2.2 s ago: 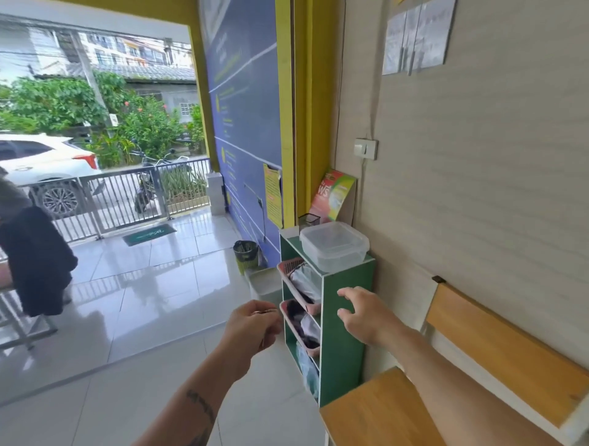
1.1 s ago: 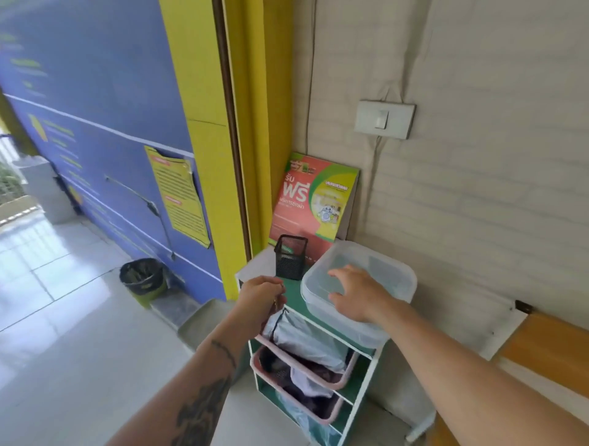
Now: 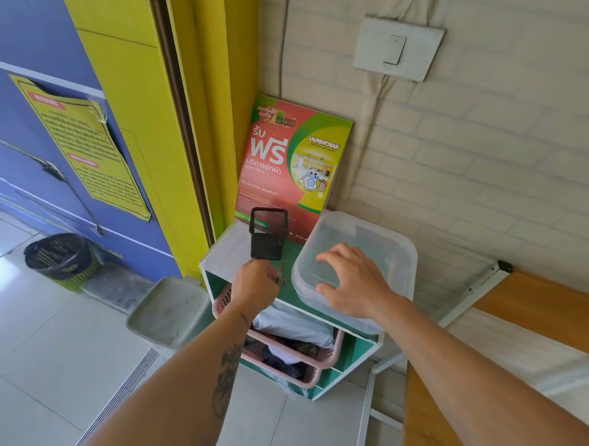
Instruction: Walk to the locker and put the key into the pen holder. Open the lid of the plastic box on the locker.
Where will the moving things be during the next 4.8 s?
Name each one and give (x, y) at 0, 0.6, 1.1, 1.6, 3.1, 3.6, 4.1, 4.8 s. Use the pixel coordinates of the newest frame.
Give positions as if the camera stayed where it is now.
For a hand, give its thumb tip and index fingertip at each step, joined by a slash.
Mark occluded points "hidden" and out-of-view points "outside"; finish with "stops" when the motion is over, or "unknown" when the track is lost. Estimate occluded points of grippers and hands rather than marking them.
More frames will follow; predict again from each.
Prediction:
clear plastic box lid: (357, 262) (357, 262) (357, 262) (357, 264) (362, 255) (361, 257) (355, 259) (404, 269)
left hand: (267, 282)/(276, 278) (283, 279)/(290, 275) (290, 286)/(293, 272) (290, 287)/(295, 273) (289, 286)/(293, 271) (323, 246)/(319, 238) (325, 254)/(315, 236) (374, 270)/(378, 251)
right hand: (318, 282)/(318, 256) (317, 286)/(320, 257) (301, 293)/(319, 268) (300, 294)/(319, 275) (323, 268)/(335, 261) (330, 289)/(338, 268) (405, 278)/(414, 259) (470, 305)/(481, 284)

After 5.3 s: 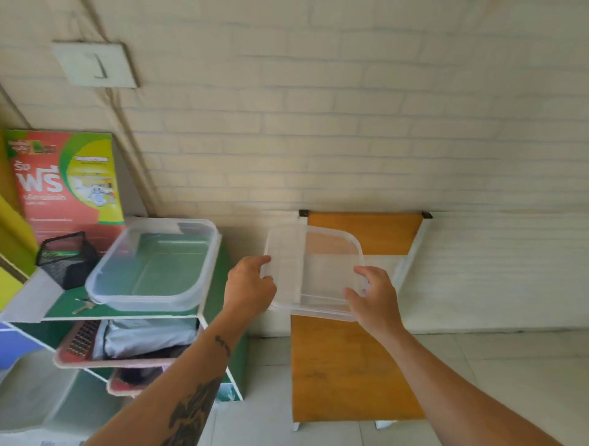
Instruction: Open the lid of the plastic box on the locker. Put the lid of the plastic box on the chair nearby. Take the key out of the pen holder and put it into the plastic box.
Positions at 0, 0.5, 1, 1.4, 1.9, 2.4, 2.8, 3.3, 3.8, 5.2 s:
small bunch of metal keys: (86, 304) (86, 304) (86, 304) (86, 304) (86, 304) (86, 304) (86, 304) (86, 304) (88, 302) (158, 275)
clear plastic box lid: (314, 272) (352, 329) (346, 343) (346, 343) (335, 346) stops
left hand: (268, 280)/(271, 258) (316, 341)/(316, 319) (322, 360)/(318, 343) (321, 355)/(322, 342) (304, 319)/(315, 310) (227, 290)/(239, 277) (103, 275)/(119, 259) (73, 300)/(83, 282) (81, 305)/(93, 296) (129, 264)/(143, 255)
right hand: (349, 292)/(356, 270) (383, 351)/(384, 328) (369, 358)/(372, 337) (366, 355)/(370, 336) (351, 322)/(350, 302) (279, 279)/(280, 259) (197, 258)/(214, 240) (190, 263)/(202, 245) (200, 274)/(206, 236) (196, 275)/(211, 238)

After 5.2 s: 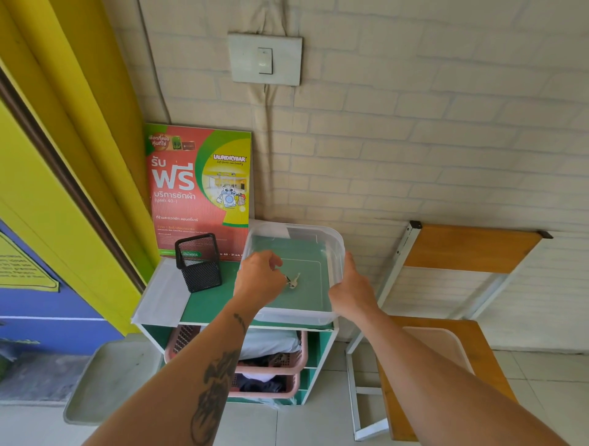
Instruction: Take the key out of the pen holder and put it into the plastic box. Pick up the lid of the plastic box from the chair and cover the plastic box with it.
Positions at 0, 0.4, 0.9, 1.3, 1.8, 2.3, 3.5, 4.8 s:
clear plastic box lid: (439, 354) (439, 354) (439, 354) (439, 354) (439, 354) (444, 362) (497, 318) (306, 264)
left hand: (272, 274)/(282, 265) (270, 274)/(285, 269) (308, 265)/(325, 264) (408, 299)/(427, 299) (459, 349)/(467, 343) (425, 367)/(411, 345) (460, 316)/(454, 292) (261, 274)/(258, 245)
right hand: (336, 289)/(346, 250) (339, 285)/(341, 252) (379, 277)/(382, 252) (471, 306)/(465, 284) (521, 364)/(507, 342) (478, 380)/(468, 361) (542, 338)/(536, 316) (339, 276)/(349, 251)

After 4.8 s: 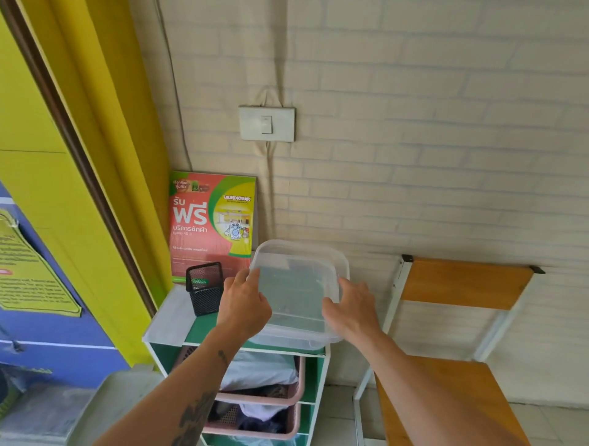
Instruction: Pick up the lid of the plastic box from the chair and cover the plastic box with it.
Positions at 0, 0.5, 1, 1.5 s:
left hand: (257, 296)/(256, 271) (255, 295)/(254, 275) (262, 295)/(259, 272) (274, 295)/(270, 271)
right hand: (326, 300)/(338, 278) (318, 304)/(324, 296) (312, 301)/(322, 279) (309, 303)/(316, 277)

